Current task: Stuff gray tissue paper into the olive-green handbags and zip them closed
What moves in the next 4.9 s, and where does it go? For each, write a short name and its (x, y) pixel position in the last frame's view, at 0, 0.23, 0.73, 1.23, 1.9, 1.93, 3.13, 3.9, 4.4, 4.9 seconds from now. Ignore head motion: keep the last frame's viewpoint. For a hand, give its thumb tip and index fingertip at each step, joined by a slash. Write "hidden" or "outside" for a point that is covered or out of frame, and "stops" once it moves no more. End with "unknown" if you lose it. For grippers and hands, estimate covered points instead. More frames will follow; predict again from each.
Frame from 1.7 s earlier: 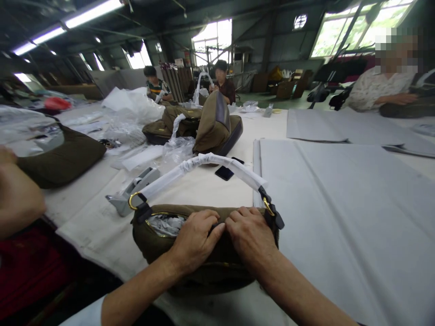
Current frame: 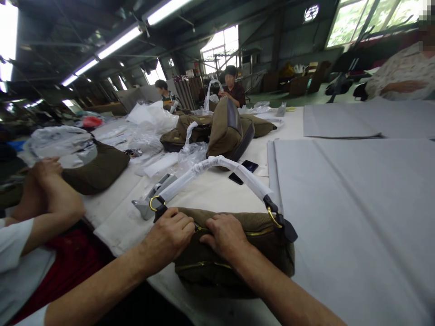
olive-green handbag with white-wrapped handle: (228, 251) (228, 251) (227, 249) (233, 245) (238, 252) (238, 253) (237, 248) (254, 251) (260, 251) (226, 218)
left hand: (195, 228)/(192, 235) (193, 231)/(191, 237) (184, 239)/(185, 234) (181, 243)/(181, 217) (187, 252)/(188, 225) (187, 252)/(188, 226) (191, 253)/(184, 224) (197, 265)/(194, 232) (204, 258)/(203, 231) (194, 254)/(202, 256)
right hand: (203, 239)/(210, 232) (200, 239)/(204, 227) (186, 225)/(192, 214) (195, 220)/(195, 219) (194, 230)/(190, 233) (194, 231)/(190, 233) (212, 229)/(211, 213) (190, 247)/(189, 251) (177, 245)/(172, 242) (343, 235)/(324, 217)

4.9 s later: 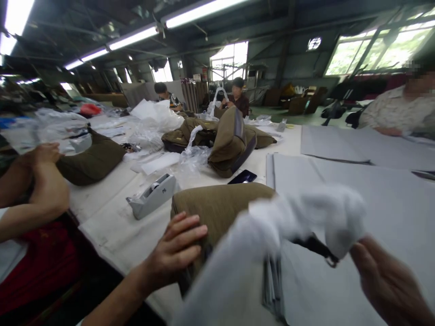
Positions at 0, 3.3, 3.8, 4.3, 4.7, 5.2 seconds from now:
olive-green handbag with white-wrapped handle: (228, 226) hidden hidden (205, 120) stops

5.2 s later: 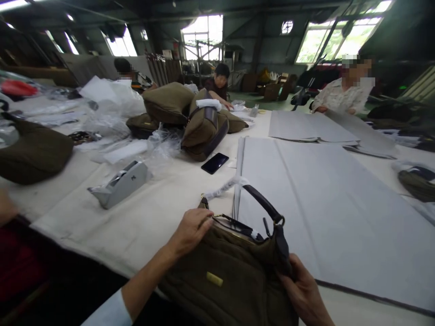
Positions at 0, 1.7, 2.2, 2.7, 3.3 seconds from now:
olive-green handbag with partly wrapped black handle: (228, 276) (188, 241) (172, 216) (176, 217) (171, 220)
gray tissue paper sheet: (319, 208) (319, 208) (319, 208) (315, 205) (319, 198)
right hand: (278, 268)/(276, 262) (208, 222)/(204, 207) (246, 218)/(249, 212) (262, 212)/(260, 215) (259, 203)/(261, 206)

